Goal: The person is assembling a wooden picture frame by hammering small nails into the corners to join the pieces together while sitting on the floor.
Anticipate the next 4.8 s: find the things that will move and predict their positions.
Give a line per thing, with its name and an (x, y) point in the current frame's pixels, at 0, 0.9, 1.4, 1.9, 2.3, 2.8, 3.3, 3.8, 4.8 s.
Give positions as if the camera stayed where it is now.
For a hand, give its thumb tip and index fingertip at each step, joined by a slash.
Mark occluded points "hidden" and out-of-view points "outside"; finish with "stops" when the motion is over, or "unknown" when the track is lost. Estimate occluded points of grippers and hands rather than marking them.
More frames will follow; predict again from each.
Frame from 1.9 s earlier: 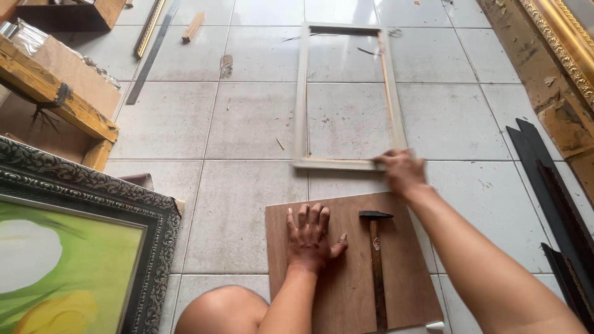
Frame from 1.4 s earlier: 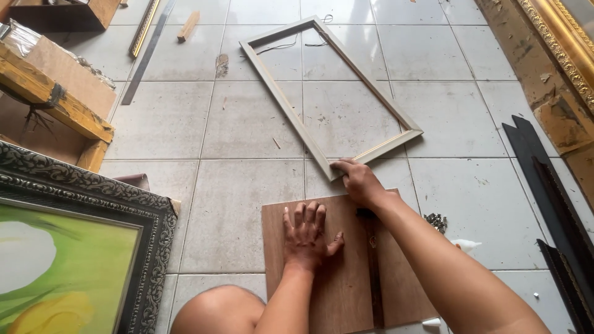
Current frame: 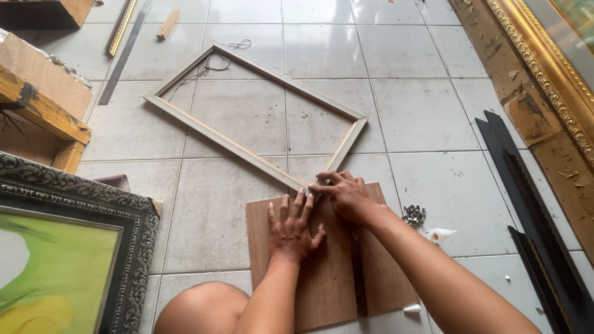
hammer with wooden handle: (356, 255) (356, 255) (356, 255) (356, 255) (356, 255) (360, 252) (344, 235) (345, 225) (346, 226)
right hand: (335, 194)/(312, 189) (409, 216)/(408, 215) (336, 194)/(334, 188) (316, 193)/(313, 188) (319, 196)/(318, 183) (350, 252)/(367, 252) (334, 235)/(331, 223) (339, 224)/(330, 194) (336, 224)/(330, 210)

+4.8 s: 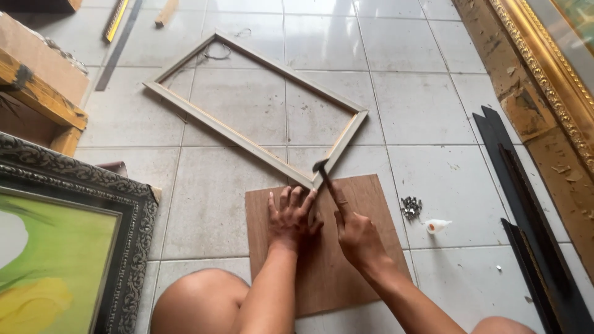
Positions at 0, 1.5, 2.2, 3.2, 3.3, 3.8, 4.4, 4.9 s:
hammer with wooden handle: (345, 213) (364, 234) (364, 234) (364, 234) (364, 234) (362, 229) (349, 223) (350, 215)
right hand: (335, 212)/(329, 199) (409, 210)/(403, 208) (349, 184)/(343, 177) (314, 183)/(309, 178) (313, 183)/(309, 178) (359, 237)/(368, 205) (343, 226)/(340, 195) (342, 223)/(345, 193)

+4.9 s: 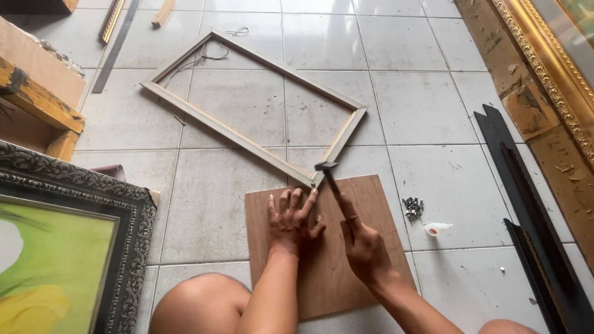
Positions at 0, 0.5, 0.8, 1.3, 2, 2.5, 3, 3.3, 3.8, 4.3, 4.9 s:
light wooden picture frame: (259, 104) (259, 104) (259, 104) (259, 104) (259, 100) (299, 119) (308, 100) (312, 98) (319, 100) stops
hammer with wooden handle: (350, 215) (348, 218) (348, 217) (350, 225) (349, 245) stops
left hand: (322, 219)/(313, 187) (321, 217)/(312, 188) (316, 216)/(313, 189) (315, 216)/(314, 188) (317, 222)/(304, 195) (317, 221)/(306, 194) (317, 220)/(306, 194) (317, 220)/(307, 195) (318, 221)/(307, 187) (315, 218)/(310, 184) (316, 218)/(317, 189)
right hand: (342, 223)/(345, 193) (341, 221)/(339, 189) (339, 221)/(334, 199) (345, 228)/(341, 225) (305, 175)/(298, 162) (342, 159)/(333, 142) (315, 150)/(308, 131) (313, 160)/(308, 151) (331, 163)/(324, 155) (337, 168)/(335, 151) (428, 206)/(424, 201)

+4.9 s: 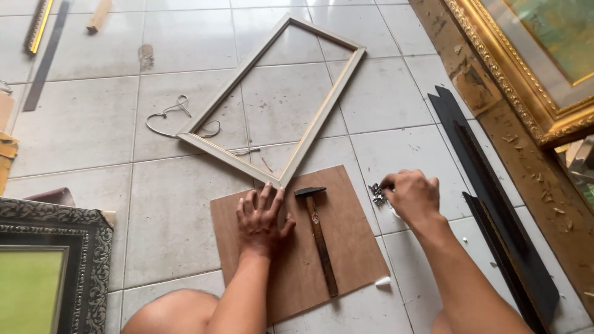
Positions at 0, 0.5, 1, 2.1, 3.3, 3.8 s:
hammer with wooden handle: (320, 239) (320, 239) (320, 239) (320, 239) (307, 215) (308, 220)
right hand: (389, 191)/(385, 186) (377, 201)/(374, 199) (313, 175)/(313, 171) (281, 183)/(271, 156) (300, 216)/(298, 217) (301, 221)/(289, 195)

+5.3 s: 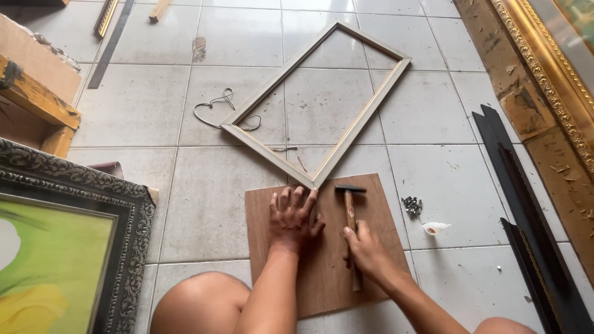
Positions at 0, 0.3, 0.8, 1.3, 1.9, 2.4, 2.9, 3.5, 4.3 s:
hammer with wooden handle: (353, 233) (344, 247) (342, 248) (342, 248) (342, 248) (342, 248) (357, 228) (344, 221) (347, 215)
right hand: (345, 231)/(346, 230) (349, 233)/(364, 240) (409, 194)/(408, 195) (360, 185)/(364, 182) (317, 183)/(313, 179) (332, 176)/(330, 171) (344, 226)/(344, 213) (331, 216)/(334, 218) (339, 214)/(334, 187)

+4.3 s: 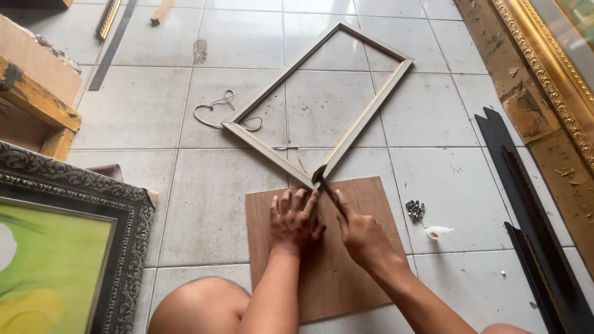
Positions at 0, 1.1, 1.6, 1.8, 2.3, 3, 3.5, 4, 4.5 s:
light wooden picture frame: (322, 101) (323, 97) (322, 78) (327, 63) (323, 52) (323, 50) (318, 77) (278, 89) (278, 89)
hammer with wooden handle: (348, 218) (354, 247) stops
piece of thin string: (223, 113) (223, 113) (223, 113) (223, 113) (343, 129) (388, 132) (388, 132) (348, 161) (402, 128)
left hand: (316, 220)/(315, 192) (317, 221)/(306, 199) (315, 220)/(306, 198) (316, 219)/(308, 197) (318, 217)/(306, 193) stops
right hand: (340, 217)/(335, 190) (301, 184)/(301, 164) (371, 148)/(360, 140) (331, 158)/(326, 140) (326, 157)/(320, 148) (334, 135)/(347, 118) (319, 151)/(318, 144) (319, 181)/(325, 169) (445, 116)/(450, 117)

